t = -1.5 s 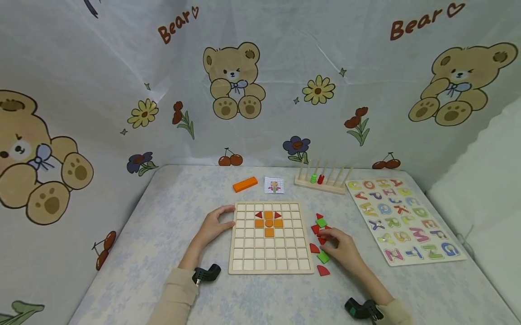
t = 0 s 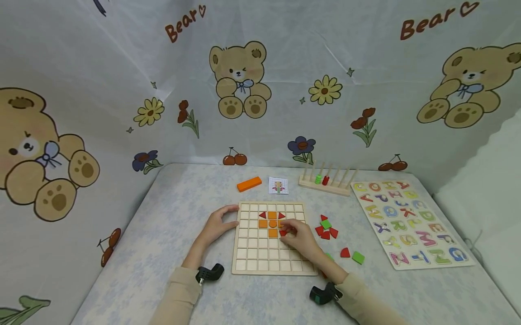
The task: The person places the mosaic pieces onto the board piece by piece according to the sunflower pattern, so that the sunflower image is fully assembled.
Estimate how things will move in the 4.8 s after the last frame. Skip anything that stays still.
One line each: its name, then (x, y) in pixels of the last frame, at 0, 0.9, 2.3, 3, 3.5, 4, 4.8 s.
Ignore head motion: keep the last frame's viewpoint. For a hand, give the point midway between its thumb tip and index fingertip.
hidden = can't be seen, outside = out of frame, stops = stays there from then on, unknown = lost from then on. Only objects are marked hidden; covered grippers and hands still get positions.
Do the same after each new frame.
red triangle mosaic piece: (323, 217) (323, 217) (322, 218) (316, 217) (276, 225) (265, 231) (263, 233)
right hand: (283, 232) (299, 221) (320, 216) (317, 215) (277, 223) (265, 229) (265, 230)

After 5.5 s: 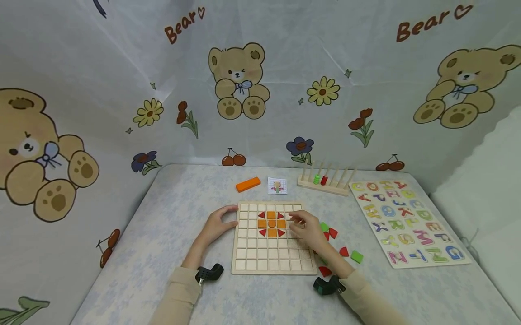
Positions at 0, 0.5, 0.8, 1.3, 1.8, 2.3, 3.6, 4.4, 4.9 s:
green square mosaic piece: (324, 227) (324, 226) (324, 226) (324, 227) (317, 223) (284, 233) (273, 243) stops
right hand: (292, 221) (323, 220) (326, 223) (327, 224) (319, 221) (286, 231) (274, 242) (287, 236) (322, 237)

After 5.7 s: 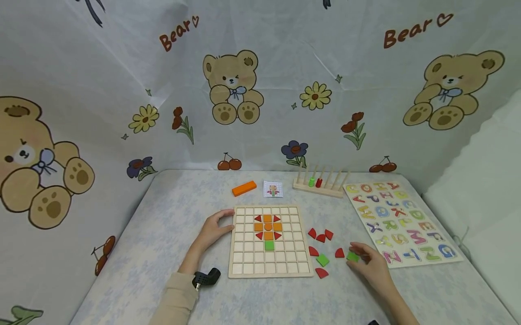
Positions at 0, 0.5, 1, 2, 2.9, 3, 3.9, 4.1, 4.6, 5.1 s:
green square mosaic piece: (353, 257) (352, 255) (327, 242) (272, 253) stops
green square mosaic piece: (322, 260) (322, 260) (322, 260) (322, 260) (322, 260) (322, 260) (322, 260) (324, 258) (322, 256) (297, 253)
right hand: (352, 252) (351, 250) (328, 239) (270, 253) (270, 255) (272, 253) (317, 253) (321, 256) (321, 254) (294, 252)

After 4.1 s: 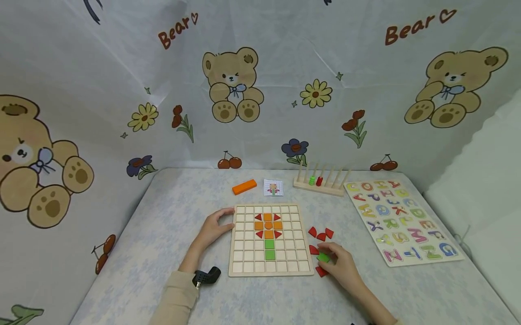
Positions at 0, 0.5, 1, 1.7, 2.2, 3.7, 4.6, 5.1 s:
green square mosaic piece: (324, 257) (322, 255) (297, 252) (271, 263) stops
red quarter-circle mosaic piece: (313, 232) (313, 232) (313, 232) (313, 232) (313, 232) (312, 230) (301, 231) (281, 243)
right hand: (321, 255) (321, 253) (294, 251) (269, 264) (271, 264) (314, 228) (306, 229) (283, 239)

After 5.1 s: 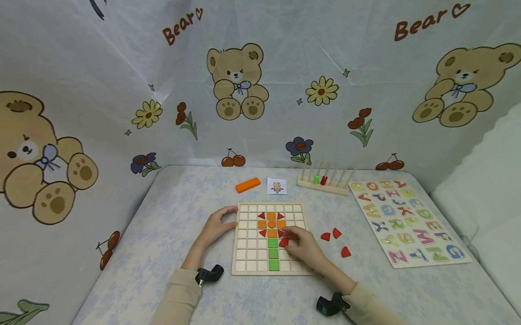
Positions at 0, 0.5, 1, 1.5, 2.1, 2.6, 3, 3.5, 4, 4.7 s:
red quarter-circle mosaic piece: (326, 237) (326, 237) (326, 237) (326, 237) (325, 237) (312, 233) (297, 239) (293, 242) stops
right hand: (286, 239) (286, 239) (305, 232) (330, 233) (325, 236) (313, 231) (296, 237) (292, 241) (313, 233) (338, 234)

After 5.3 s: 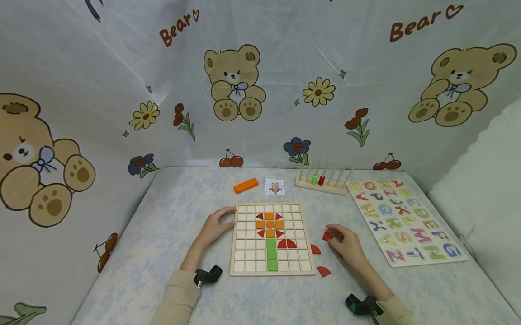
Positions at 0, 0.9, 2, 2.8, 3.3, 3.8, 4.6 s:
red quarter-circle mosaic piece: (327, 236) (296, 242) (281, 254) stops
red quarter-circle mosaic piece: (315, 249) (315, 249) (315, 249) (315, 249) (315, 248) (315, 242) (275, 240)
right hand: (331, 234) (297, 241) (283, 251) (313, 246) (315, 246) (315, 242) (273, 239)

